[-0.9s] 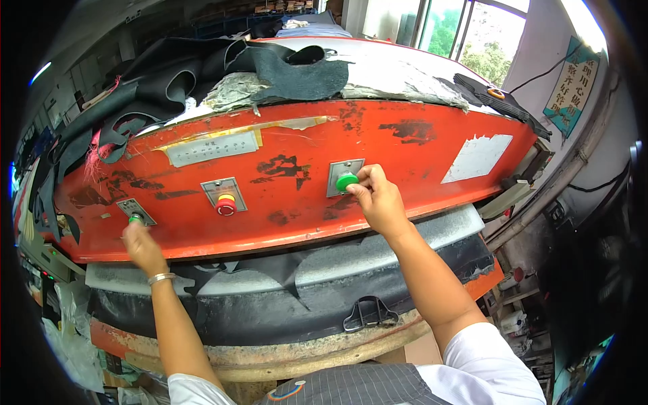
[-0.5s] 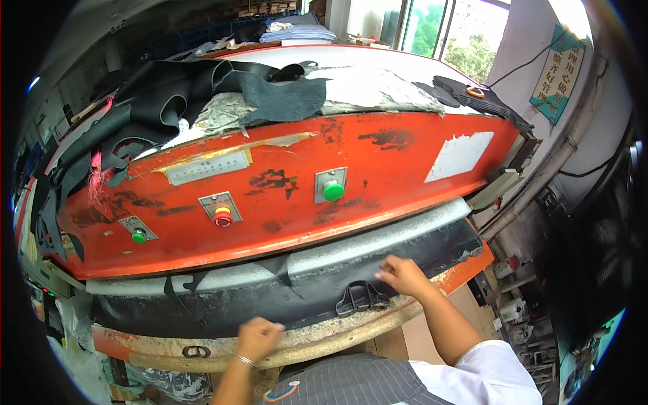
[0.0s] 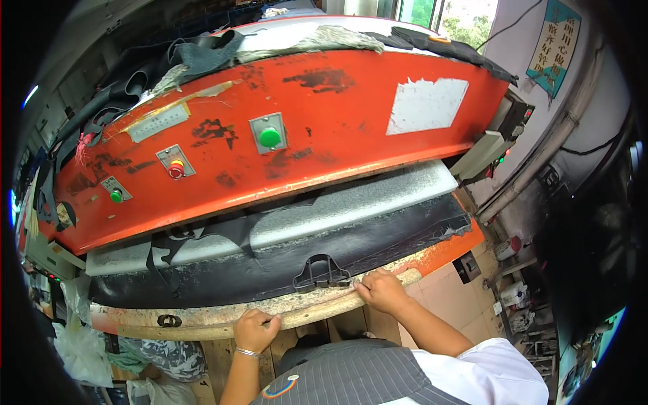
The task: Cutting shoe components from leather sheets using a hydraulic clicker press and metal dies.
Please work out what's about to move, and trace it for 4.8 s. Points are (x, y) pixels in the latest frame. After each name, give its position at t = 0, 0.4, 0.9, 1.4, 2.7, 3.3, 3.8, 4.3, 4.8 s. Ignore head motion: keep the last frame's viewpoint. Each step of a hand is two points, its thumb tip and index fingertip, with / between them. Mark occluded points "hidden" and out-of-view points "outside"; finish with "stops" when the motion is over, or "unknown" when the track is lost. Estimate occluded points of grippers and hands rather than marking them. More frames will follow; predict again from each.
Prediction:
large curved triangular metal cutting die: hidden (317, 210) (314, 231) (363, 205) (373, 205) (378, 204) (381, 203) (389, 199) (375, 210)
left hand: (279, 318)/(272, 321) (270, 322)/(266, 317) (255, 250)/(246, 236) (266, 251)/(254, 241) (294, 212)/(287, 209) (286, 216)/(279, 212) (282, 217)/(274, 215) (298, 215)/(291, 210) (308, 222)/(298, 211)
right hand: (356, 286)/(367, 288) (370, 289)/(372, 280) (322, 253)/(315, 217) (371, 227)/(382, 197) (394, 244)/(393, 214) (389, 243)/(389, 216) (391, 243)/(391, 216) (399, 239)/(399, 212) (400, 241)/(401, 210)

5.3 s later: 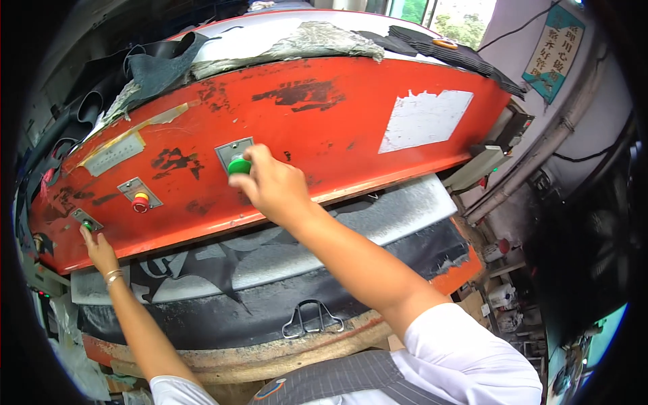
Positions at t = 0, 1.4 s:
large curved triangular metal cutting die: (364, 197) (334, 196)
left hand: (94, 231)/(77, 229) (285, 362)/(283, 368)
right hand: (233, 181)/(248, 151) (348, 219)/(363, 191)

